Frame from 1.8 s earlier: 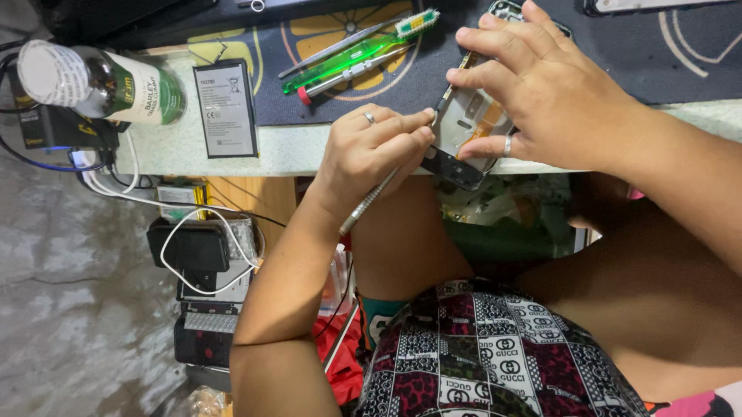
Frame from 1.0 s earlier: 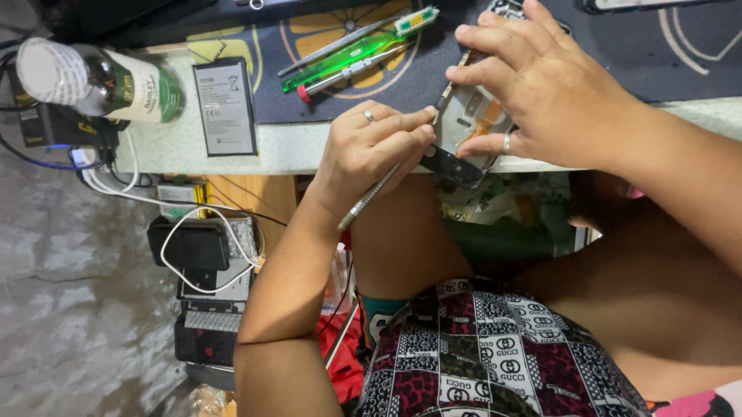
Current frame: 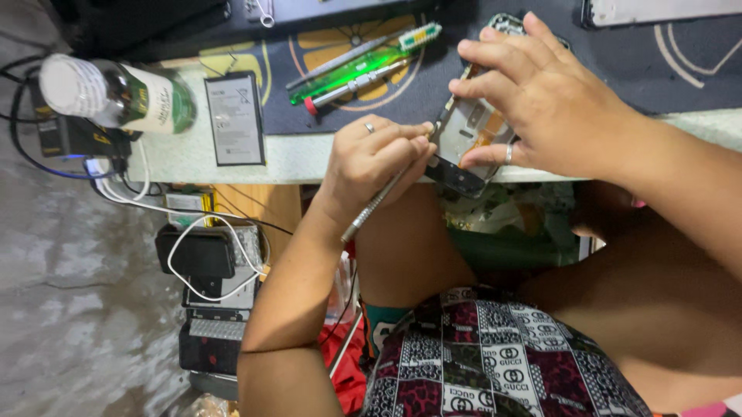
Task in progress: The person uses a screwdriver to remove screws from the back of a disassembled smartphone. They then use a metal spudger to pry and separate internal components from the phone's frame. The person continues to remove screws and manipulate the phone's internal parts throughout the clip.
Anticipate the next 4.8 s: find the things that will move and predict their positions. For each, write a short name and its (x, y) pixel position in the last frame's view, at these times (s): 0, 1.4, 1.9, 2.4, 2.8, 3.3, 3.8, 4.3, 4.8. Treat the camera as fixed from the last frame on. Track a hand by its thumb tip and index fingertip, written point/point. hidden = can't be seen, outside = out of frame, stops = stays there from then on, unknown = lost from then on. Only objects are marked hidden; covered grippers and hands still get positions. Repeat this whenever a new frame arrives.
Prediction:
right hand: (471, 167)/(460, 86) (473, 123)/(462, 81) (455, 120)/(445, 115) (450, 119)/(455, 113) (444, 115)/(452, 108) (455, 78)/(472, 63) (489, 188)/(485, 160) (463, 167)/(449, 87) (466, 166)/(451, 96)

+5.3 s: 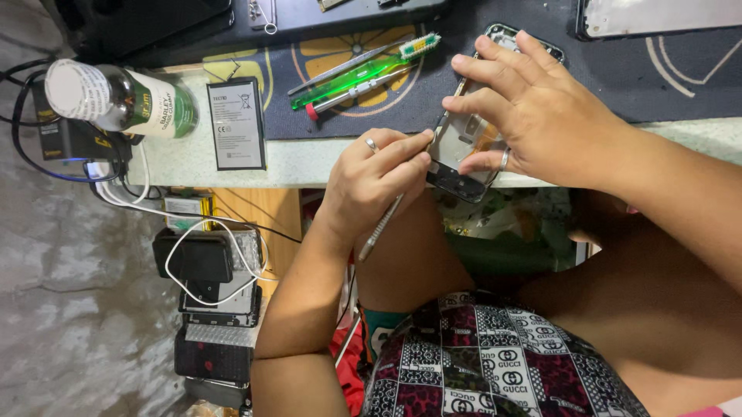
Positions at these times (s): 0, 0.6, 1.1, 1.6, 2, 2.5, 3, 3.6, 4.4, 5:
silver metal spudger tool: (392, 208) (390, 204) (385, 203) (387, 196) (385, 200) (390, 195) (389, 196) (388, 197) (389, 195) (378, 192)
left hand: (419, 169)/(424, 155) (426, 155)/(418, 157) (425, 158)/(420, 156) (430, 151)/(420, 152) (427, 160)/(423, 158) (429, 154)/(425, 151) (429, 156)/(427, 152) (431, 154)/(424, 157) (432, 148)/(422, 155) (426, 157)/(415, 154)

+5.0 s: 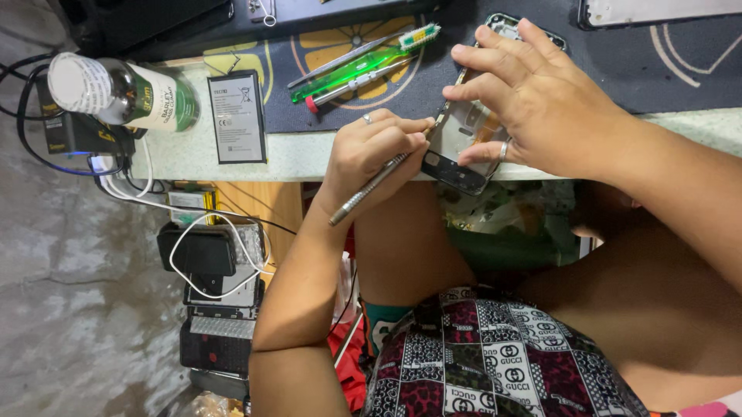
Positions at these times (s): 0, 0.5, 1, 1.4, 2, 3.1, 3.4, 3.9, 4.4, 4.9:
silver metal spudger tool: (377, 182) (383, 180) (387, 180) (386, 182) (387, 176) (387, 186) (392, 181) (390, 183) (390, 187) (390, 179)
left hand: (426, 146)/(414, 143) (430, 139)/(417, 140) (432, 140)/(420, 142) (431, 137)/(416, 145) (433, 138)/(423, 139) (429, 145)/(425, 142) (435, 134)/(422, 143) (433, 140)/(422, 144) (430, 148)/(428, 145) (434, 141)/(422, 143)

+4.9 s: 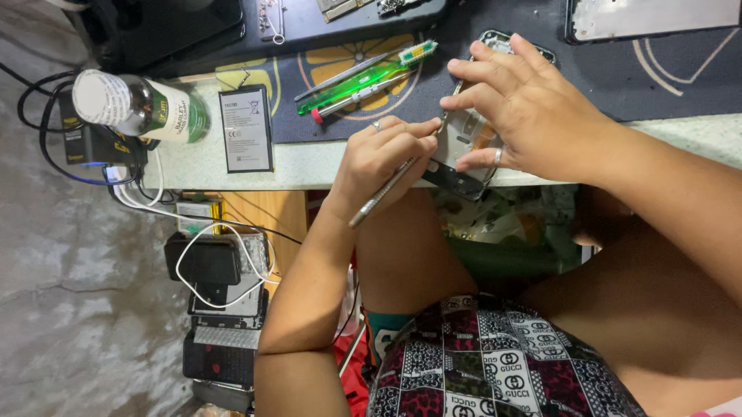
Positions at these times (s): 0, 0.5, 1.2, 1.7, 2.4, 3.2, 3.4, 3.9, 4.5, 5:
silver metal spudger tool: (391, 183) (393, 188) (387, 184) (383, 181) (388, 181) (389, 182) (394, 187) (401, 197) (400, 205) (401, 208)
right hand: (462, 168)/(452, 100) (463, 171)/(451, 100) (463, 171)/(451, 102) (463, 168)/(453, 99) (461, 167)/(449, 100) (462, 166)/(447, 101) (456, 150)/(449, 102) (464, 116)/(460, 115) (449, 117)/(458, 118) (446, 130)/(454, 126)

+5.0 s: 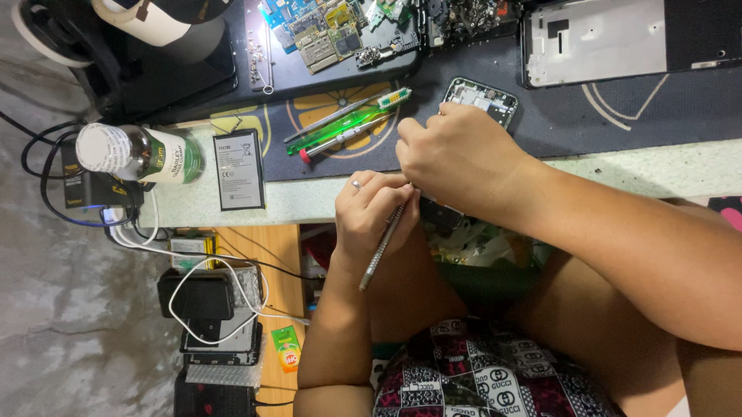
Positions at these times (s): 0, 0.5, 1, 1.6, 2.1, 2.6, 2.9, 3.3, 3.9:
right hand: (425, 166)/(432, 163) (421, 162)/(426, 156) (437, 149)/(436, 144) (429, 145)/(432, 134) (485, 238)/(459, 205) (452, 175)/(434, 146) (451, 176)/(434, 147) (450, 173)/(432, 144) (444, 169)/(425, 152)

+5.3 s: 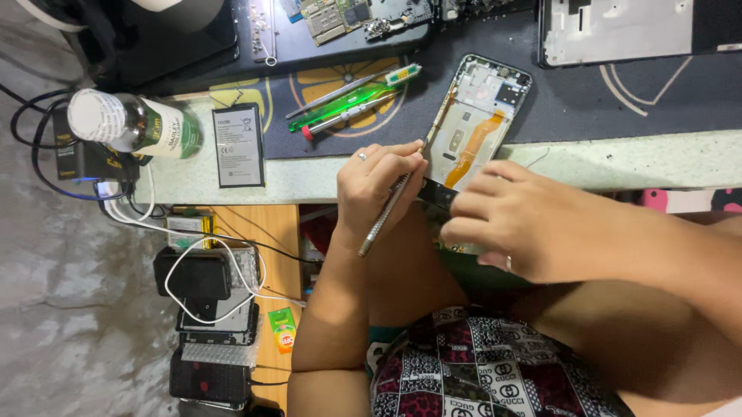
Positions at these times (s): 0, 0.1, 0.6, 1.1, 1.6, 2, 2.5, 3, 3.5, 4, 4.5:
right hand: (485, 267)/(456, 243) (465, 236)/(447, 193) (461, 209)/(439, 126) (461, 205)/(444, 119) (463, 207)/(449, 122) (464, 206)/(449, 122) (463, 206)/(445, 122) (463, 210)/(438, 115) (466, 208)/(438, 128) (467, 210)/(442, 126) (465, 207)/(441, 112)

